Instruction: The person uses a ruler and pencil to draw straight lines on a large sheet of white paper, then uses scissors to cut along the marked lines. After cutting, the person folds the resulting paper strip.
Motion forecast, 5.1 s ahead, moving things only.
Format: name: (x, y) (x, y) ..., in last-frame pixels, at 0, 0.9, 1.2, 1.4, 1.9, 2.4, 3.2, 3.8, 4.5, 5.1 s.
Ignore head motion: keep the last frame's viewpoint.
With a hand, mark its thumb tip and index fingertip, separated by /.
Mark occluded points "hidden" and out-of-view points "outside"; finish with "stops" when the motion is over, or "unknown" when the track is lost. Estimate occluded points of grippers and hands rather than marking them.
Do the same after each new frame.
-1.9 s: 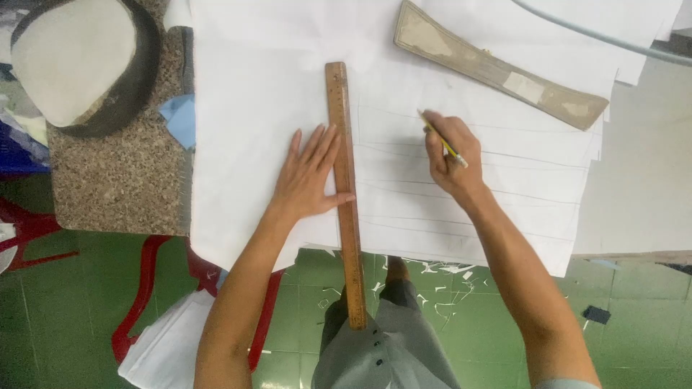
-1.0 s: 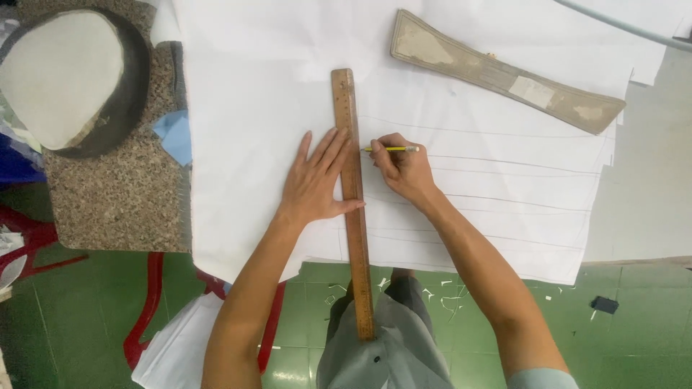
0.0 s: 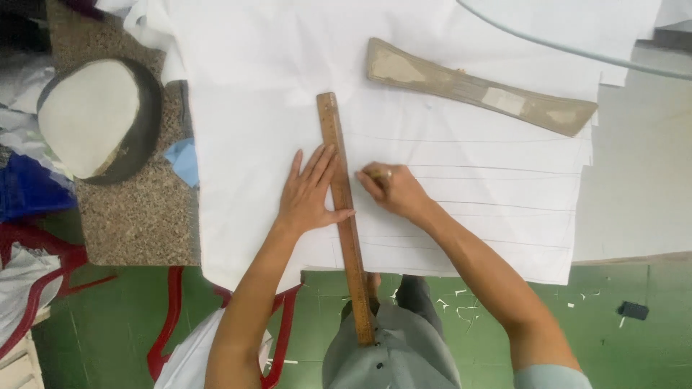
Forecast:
wooden ruler: (345, 218) (450, 206) (440, 234) (457, 226) (485, 234) (482, 236) (489, 239) stops
yellow pencil: (375, 174) (547, 76) (576, 114) (588, 89) (588, 115) (507, 168) (517, 178) (488, 171) (473, 174) (522, 176)
large white paper sheet: (378, 124) (406, 76) (420, 75) (425, 64) (436, 74) stops
left hand: (356, 214)/(339, 155) (455, 191)/(411, 150) (442, 219)/(392, 186) (459, 213)/(406, 177) (496, 222)/(442, 179) stops
right hand: (359, 176)/(360, 179) (524, 93)/(531, 68) (550, 133)/(562, 103) (559, 108)/(573, 78) (587, 115)/(560, 101) (495, 174)/(481, 177) (506, 181)/(494, 183) (474, 175)/(473, 179) (464, 180)/(465, 181) (504, 181)/(495, 177)

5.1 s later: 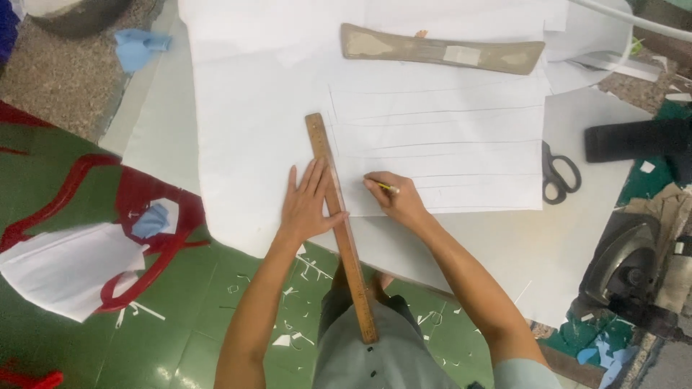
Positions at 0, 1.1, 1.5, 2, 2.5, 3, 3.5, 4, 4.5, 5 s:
wooden ruler: (342, 228) (390, 225) (383, 226) (335, 218) (337, 236) (338, 240) stops
yellow pencil: (382, 185) (523, 184) (469, 194) (477, 150) (479, 138) (384, 209) (381, 209) (361, 191) (354, 194) (342, 189)
large white paper sheet: (362, 78) (336, 68) (338, 73) (356, 70) (358, 66) (359, 81) stops
left hand: (350, 214)/(332, 166) (402, 213)/(397, 162) (394, 212)/(388, 163) (340, 200)/(319, 155) (342, 219)/(316, 176) (347, 231)/(323, 183) stops
right hand: (366, 182)/(364, 179) (510, 182)/(527, 167) (454, 194)/(467, 176) (458, 151)/(475, 133) (474, 135)/(482, 116) (370, 206)/(367, 205) (373, 204)/(365, 205) (349, 187)/(348, 193) (344, 193)/(347, 200) (330, 186)/(333, 187)

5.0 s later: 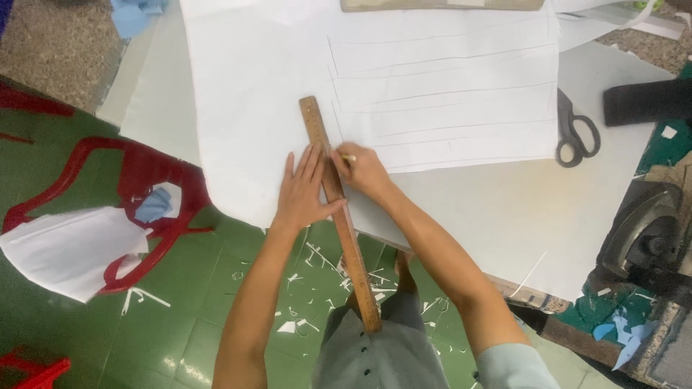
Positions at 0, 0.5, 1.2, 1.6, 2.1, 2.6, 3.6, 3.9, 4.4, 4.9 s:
wooden ruler: (341, 214) (268, 205) (353, 167) (330, 160) (400, 206) (402, 210) stops
yellow pencil: (345, 158) (487, 195) (436, 206) (460, 204) (469, 224) (451, 215) (431, 217) (429, 217) (427, 216) (479, 243)
large white paper sheet: (362, 36) (348, 24) outside outside outside outside outside outside outside (311, 29)
left hand: (349, 202)/(327, 152) (277, 192)/(251, 143) (367, 149)/(366, 98) (344, 149)/(351, 97) (411, 217)/(429, 165) (406, 229)/(430, 173) (402, 225)/(433, 173) (401, 225)/(432, 173) (403, 225)/(434, 173) (411, 226)/(426, 170)
right hand: (331, 154)/(335, 156) (475, 195)/(477, 183) (420, 208)/(432, 193) (444, 199)/(462, 187) (465, 209)/(467, 198) (447, 203)/(439, 203) (425, 206)/(421, 211) (424, 207)/(421, 211) (419, 203)/(419, 207) (479, 231)/(478, 218)

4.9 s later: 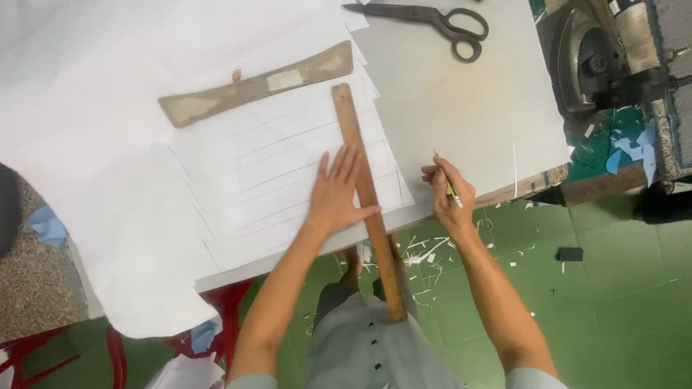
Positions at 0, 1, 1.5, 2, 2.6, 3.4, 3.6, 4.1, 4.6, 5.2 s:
wooden ruler: (371, 202) (384, 198) (384, 198) (390, 216) (378, 192) (378, 187) (378, 187) (370, 194) (369, 174) (370, 173)
yellow pencil: (448, 182) (414, 169) (402, 139) (433, 168) (426, 165) (406, 151) (396, 130) (434, 153) (412, 122) (395, 118)
left hand: (386, 210)/(364, 155) (397, 208)/(382, 150) (398, 208)/(382, 152) (404, 223)/(386, 166) (391, 201)/(376, 140) (392, 199)/(376, 139) (392, 198)/(375, 140) (383, 202)/(365, 145) (383, 184)/(366, 124) (382, 184)/(366, 124)
right hand: (439, 173)/(432, 162) (398, 165)/(399, 173) (387, 139)/(391, 146) (418, 162)/(415, 164) (412, 156)/(407, 162) (392, 148)/(393, 156) (382, 130)/(385, 138) (420, 151)/(419, 159) (394, 119)/(393, 127) (381, 116)/(384, 125)

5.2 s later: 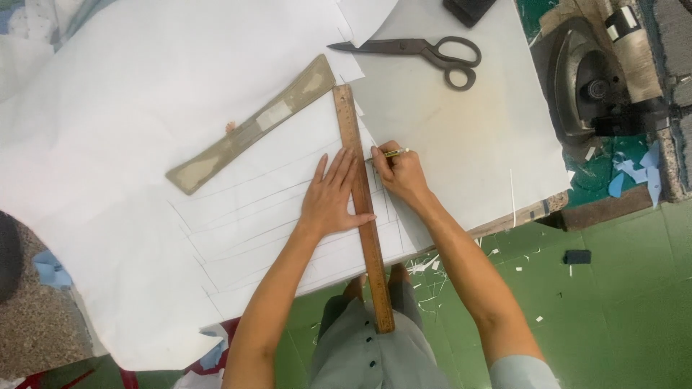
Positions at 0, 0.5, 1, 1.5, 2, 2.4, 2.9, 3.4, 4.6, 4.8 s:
wooden ruler: (364, 209) (361, 208) (391, 191) (427, 155) (438, 148) (443, 151) (448, 120) (235, 131) stops
yellow pencil: (388, 155) (370, 110) (411, 163) (320, 94) (325, 81) stops
large black scissors: (417, 49) (417, 49) (417, 49) (417, 49) (411, 48) (414, 57) (452, 9) (440, 60) (447, 285) (442, 294)
left hand: (377, 219)/(358, 159) (379, 217)/(360, 159) (410, 190)/(373, 137) (434, 159)/(417, 133) (439, 163)/(446, 135) (436, 165)/(448, 138) (497, 121)/(496, 130) (261, 136)/(252, 116) (374, 204)/(357, 166) (379, 204)/(363, 167)
right hand: (374, 149)/(377, 156) (360, 107)/(365, 114) (414, 156)/(409, 149) (361, 101)/(347, 81) (451, 74)/(434, 51) (460, 76)/(443, 51) (475, 48)/(486, 1) (445, 116)/(430, 104) (458, 325)/(445, 316) (450, 332)/(441, 324)

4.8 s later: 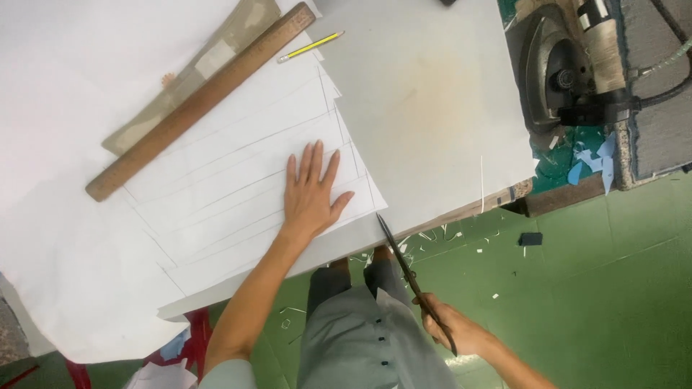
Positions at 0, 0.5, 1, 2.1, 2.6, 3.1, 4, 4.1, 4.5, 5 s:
yellow pencil: (310, 46) (310, 46) (310, 46) (310, 46) (310, 46) (310, 46) (310, 46) (310, 46) (289, 53) (296, 170)
large black scissors: (413, 281) (387, 255) (387, 251) (387, 251) (391, 252) (384, 236) (427, 73) (421, 68) stops
left hand: (352, 191)/(337, 151) (354, 182)/(348, 151) (354, 182)/(349, 151) (354, 182)/(349, 150) (354, 181)/(349, 150) (354, 185)/(349, 152) (379, 182)/(368, 146) (381, 186)/(369, 149) (285, 188)/(259, 162) (283, 189)/(256, 163)
right hand: (420, 317)/(411, 310) (388, 292)/(382, 286) (386, 290)/(382, 286) (385, 287)/(384, 288) (391, 284)/(385, 283) (382, 262)/(379, 275) (442, 108)/(440, 91) (399, 71)/(387, 66) (347, 40)/(342, 40) (303, 139)/(296, 134)

